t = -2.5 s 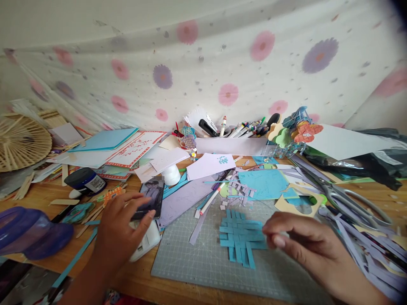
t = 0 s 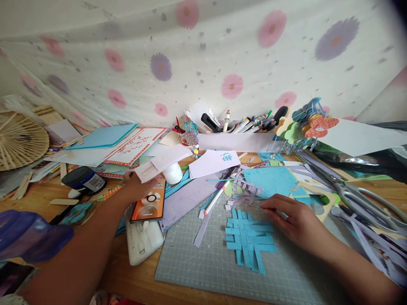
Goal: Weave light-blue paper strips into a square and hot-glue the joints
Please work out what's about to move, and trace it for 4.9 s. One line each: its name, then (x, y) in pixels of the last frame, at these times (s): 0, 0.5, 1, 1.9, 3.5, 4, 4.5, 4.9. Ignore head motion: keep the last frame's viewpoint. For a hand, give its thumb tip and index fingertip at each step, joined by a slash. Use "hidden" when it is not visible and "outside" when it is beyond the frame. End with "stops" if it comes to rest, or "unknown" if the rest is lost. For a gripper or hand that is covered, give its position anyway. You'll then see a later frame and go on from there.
left hand: (156, 177)/(159, 174) (148, 175)/(153, 172) unknown

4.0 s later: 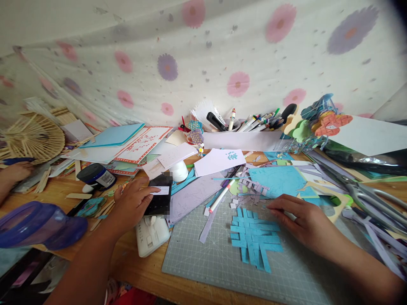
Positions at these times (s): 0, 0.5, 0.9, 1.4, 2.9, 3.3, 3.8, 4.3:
pale yellow card with cut-out holes: (324, 199) (324, 199) (324, 199) (324, 199) (324, 199) (324, 199) (311, 203) (305, 204)
right hand: (274, 212)/(267, 213) (274, 212)/(267, 213) (275, 212)/(268, 213) (275, 212)/(269, 213) (282, 199)/(275, 201) (297, 190)/(289, 190) (337, 185)/(325, 183) (328, 187)/(318, 176)

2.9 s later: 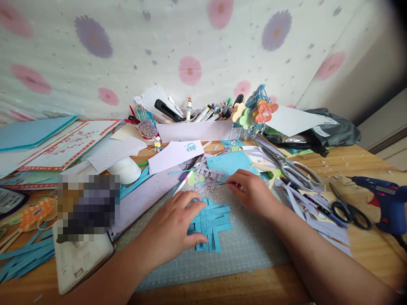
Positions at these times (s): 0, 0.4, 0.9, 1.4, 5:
woven light-blue paper square: (209, 222) (207, 223) (209, 224) (209, 223) (215, 240)
pale yellow card with cut-out holes: (270, 176) (270, 176) (257, 182) (253, 184) (261, 177)
left hand: (203, 237)/(207, 208) (198, 214)/(202, 209) stops
right hand: (231, 184)/(226, 187) (242, 174)/(237, 174) (270, 164)/(263, 164) (265, 167)/(259, 159) (220, 190)/(214, 189)

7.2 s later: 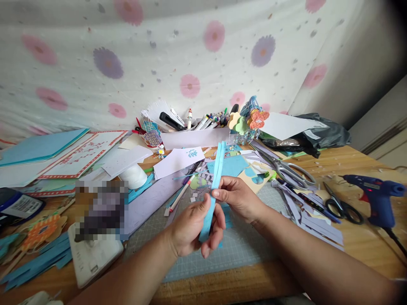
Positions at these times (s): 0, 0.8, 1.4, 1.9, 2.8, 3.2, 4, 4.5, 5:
light-blue paper strip: (214, 191) (219, 187) (211, 176) (210, 174) (213, 171) (203, 176) (220, 198) (213, 197) (209, 192)
light-blue paper strip: (218, 182) (223, 174) (212, 165) (211, 167) (218, 163) (230, 159) stops
left hand: (210, 192)/(225, 225) (221, 206)/(214, 216) (218, 200)/(213, 209) (218, 200)/(210, 206) (214, 195)/(211, 207) (208, 190)/(204, 202) (220, 204)/(213, 214) (212, 191)/(213, 200) (213, 193)/(210, 203)
right hand: (211, 193)/(219, 197) (215, 183)/(223, 187) (211, 189)/(217, 194) (209, 190)/(217, 193) (208, 190)/(220, 198) (227, 171)/(226, 170) (228, 176)/(217, 168) (220, 184)/(204, 181) (220, 179)/(213, 172)

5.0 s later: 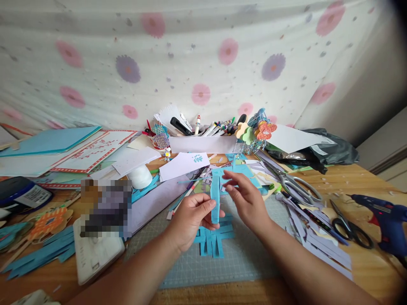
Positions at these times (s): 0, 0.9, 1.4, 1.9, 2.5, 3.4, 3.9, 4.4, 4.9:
light-blue paper strip: (215, 198) (219, 190) (216, 189) (226, 207) (228, 206) (210, 186) (219, 204) (216, 207) (218, 204)
large silver scissors: (287, 179) (287, 179) (287, 179) (287, 179) (287, 179) (290, 179) (293, 178) (232, 187) (230, 184)
left hand: (219, 200)/(215, 210) (222, 207)/(214, 214) (221, 203)/(214, 211) (225, 218)/(217, 224) (224, 219)/(217, 225) (212, 198)/(207, 206) (207, 200)/(212, 202) (199, 193)/(208, 189) (211, 193)/(211, 195)
right hand: (227, 186)/(220, 178) (216, 193)/(223, 199) (213, 194)/(222, 201) (231, 185)/(232, 186) (233, 185)/(236, 189) (301, 183)/(296, 177) (306, 186)/(304, 174) (223, 197)/(218, 188) (220, 204)/(219, 186)

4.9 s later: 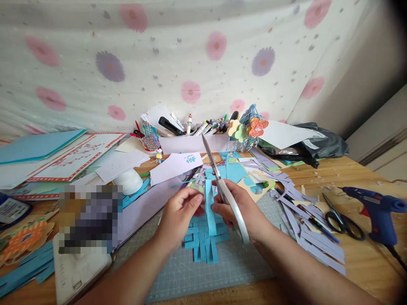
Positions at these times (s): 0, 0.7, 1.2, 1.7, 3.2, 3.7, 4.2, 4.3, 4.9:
light-blue paper strip: (211, 208) (185, 182) (195, 188) (157, 172) (155, 172) (159, 175) stops
large silver scissors: (223, 186) (220, 199) (224, 196) (201, 220) stops
left hand: (203, 197)/(203, 199) (191, 191)/(190, 204) (201, 199)/(202, 210) (166, 182)/(170, 192) (165, 182)/(167, 195) (169, 184)/(170, 196) (172, 186)/(171, 199) stops
right hand: (212, 208)/(211, 188) (206, 215)/(212, 199) (208, 211)/(215, 198) (200, 257)/(195, 233) (196, 251)/(194, 243) (200, 251)/(192, 236) (204, 254)/(197, 238) (202, 254)/(197, 241) (199, 252)/(201, 247)

